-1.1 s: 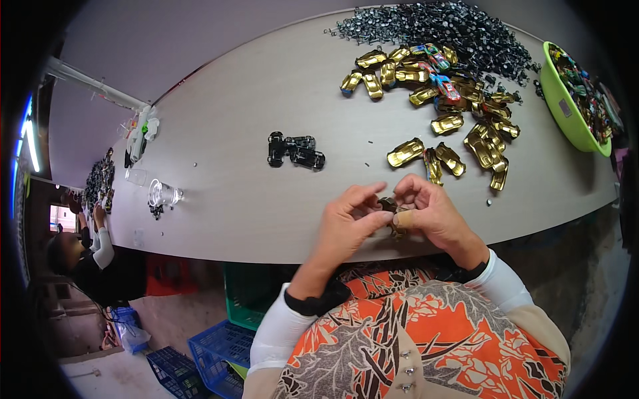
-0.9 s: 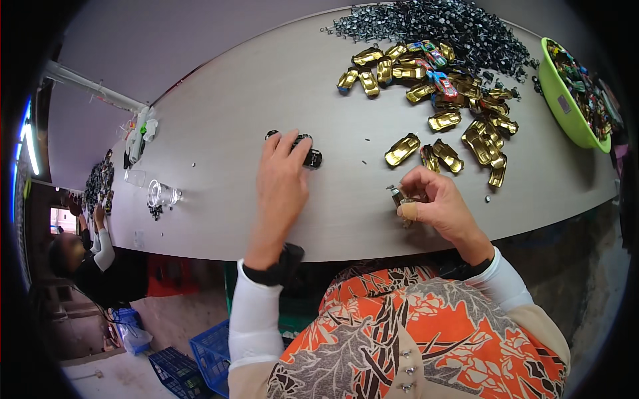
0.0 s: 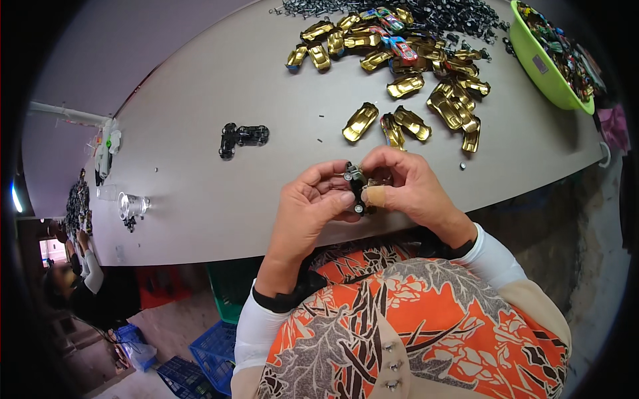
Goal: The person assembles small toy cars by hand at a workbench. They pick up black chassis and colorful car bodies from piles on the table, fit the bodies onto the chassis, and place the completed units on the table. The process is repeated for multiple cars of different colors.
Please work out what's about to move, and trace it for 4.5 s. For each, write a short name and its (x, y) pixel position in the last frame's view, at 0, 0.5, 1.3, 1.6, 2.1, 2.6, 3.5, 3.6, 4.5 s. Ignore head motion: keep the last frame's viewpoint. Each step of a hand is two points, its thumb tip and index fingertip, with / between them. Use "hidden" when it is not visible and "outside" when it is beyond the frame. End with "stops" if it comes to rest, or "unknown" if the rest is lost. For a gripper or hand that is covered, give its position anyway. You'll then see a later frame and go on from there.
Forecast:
gold toy car body: (367, 190) (367, 185) (357, 200) (358, 205) (364, 211) (374, 222) (375, 208) (376, 208) (368, 232)
black toy car chassis: (356, 190) (334, 191) (341, 199) (346, 204) (353, 212) (344, 227) (335, 212) (329, 214) (344, 236)
left hand: (351, 192)/(348, 164) (338, 197)/(332, 161) (352, 219)/(345, 181) (353, 222)/(346, 182) (350, 227)/(351, 190) (357, 234)/(357, 223) (329, 213)/(326, 190) (330, 210)/(328, 190) (357, 244)/(355, 234)
right hand: (365, 194)/(363, 180) (371, 194)/(372, 163) (362, 209)/(349, 187) (361, 218)/(348, 198) (363, 223)/(363, 205) (374, 226)/(375, 220) (375, 211)/(369, 205) (374, 209)/(371, 205) (364, 235)/(361, 228)

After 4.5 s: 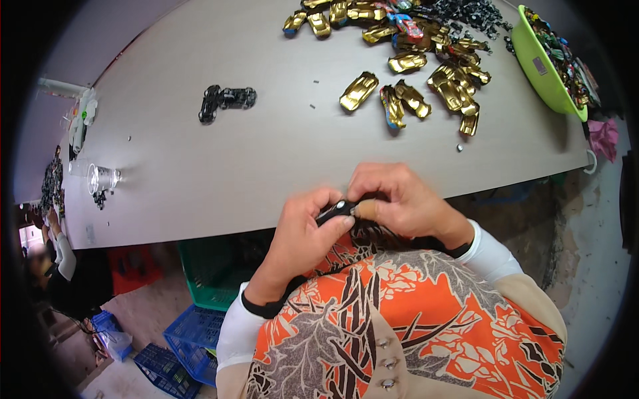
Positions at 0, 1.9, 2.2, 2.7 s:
black toy car chassis: (238, 98) (306, 157) (306, 166) (307, 164)
gold and blue toy car body: (358, 91) (353, 126) (349, 133) (333, 156)
left hand: (348, 221)/(346, 210) (298, 149)/(304, 138) (302, 159)/(300, 149) (308, 164)/(307, 136)
right hand: (358, 211)/(355, 203) (352, 139)/(364, 121) (350, 146)/(355, 125) (337, 168)/(340, 141)

